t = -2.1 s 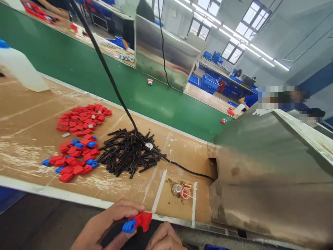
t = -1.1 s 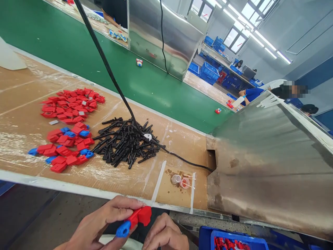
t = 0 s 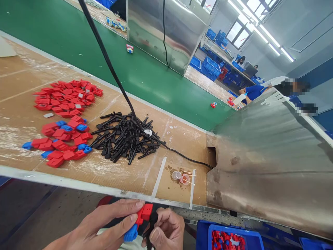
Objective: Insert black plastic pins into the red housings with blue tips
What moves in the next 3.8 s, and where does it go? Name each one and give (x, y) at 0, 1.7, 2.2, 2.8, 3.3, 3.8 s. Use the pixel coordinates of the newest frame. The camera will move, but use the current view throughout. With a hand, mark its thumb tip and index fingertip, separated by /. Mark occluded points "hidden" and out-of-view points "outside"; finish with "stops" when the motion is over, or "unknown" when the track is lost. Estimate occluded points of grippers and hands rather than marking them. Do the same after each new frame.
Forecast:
red housing with blue tip: (139, 219) hidden hidden (145, 221) (140, 224) (135, 229)
black plastic pin: (151, 226) (144, 225) (146, 231) (151, 225) (146, 229) hidden
right hand: (151, 235)/(145, 226) (141, 234)/(143, 231) (142, 241)/(148, 233) (146, 236)/(155, 230) (152, 234)/(147, 235) unknown

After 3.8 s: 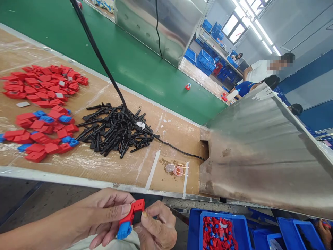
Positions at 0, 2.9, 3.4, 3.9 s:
red housing with blue tip: (130, 216) (137, 188) (126, 197) (115, 209)
black plastic pin: hidden hidden (132, 198) (132, 217)
left hand: (137, 206)/(132, 223) (142, 177)/(133, 191) (135, 184)/(121, 201) (119, 200)/(124, 210)

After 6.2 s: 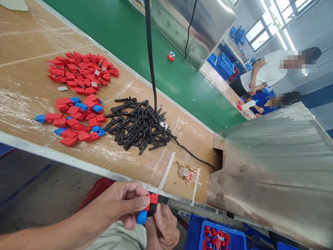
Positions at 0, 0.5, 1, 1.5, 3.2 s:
red housing with blue tip: (147, 207) (146, 205) (146, 203) (143, 205) (138, 196)
black plastic pin: (152, 209) (150, 208) (148, 206) (145, 209) (169, 205)
left hand: (157, 197)/(149, 208) (153, 196)/(148, 205) (157, 194)/(147, 203) (150, 198)/(142, 210) (138, 191)/(137, 185)
right hand: (150, 220)/(153, 207) (147, 218)/(151, 206) (147, 213)/(145, 203) (138, 218)/(136, 206) (171, 211)/(165, 196)

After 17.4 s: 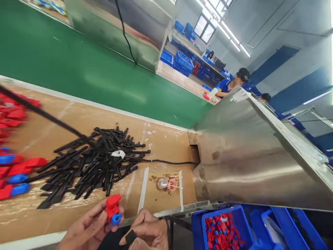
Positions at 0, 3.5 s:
black plastic pin: (130, 238) (133, 182)
right hand: outside/(117, 240) (110, 192)/(106, 195)

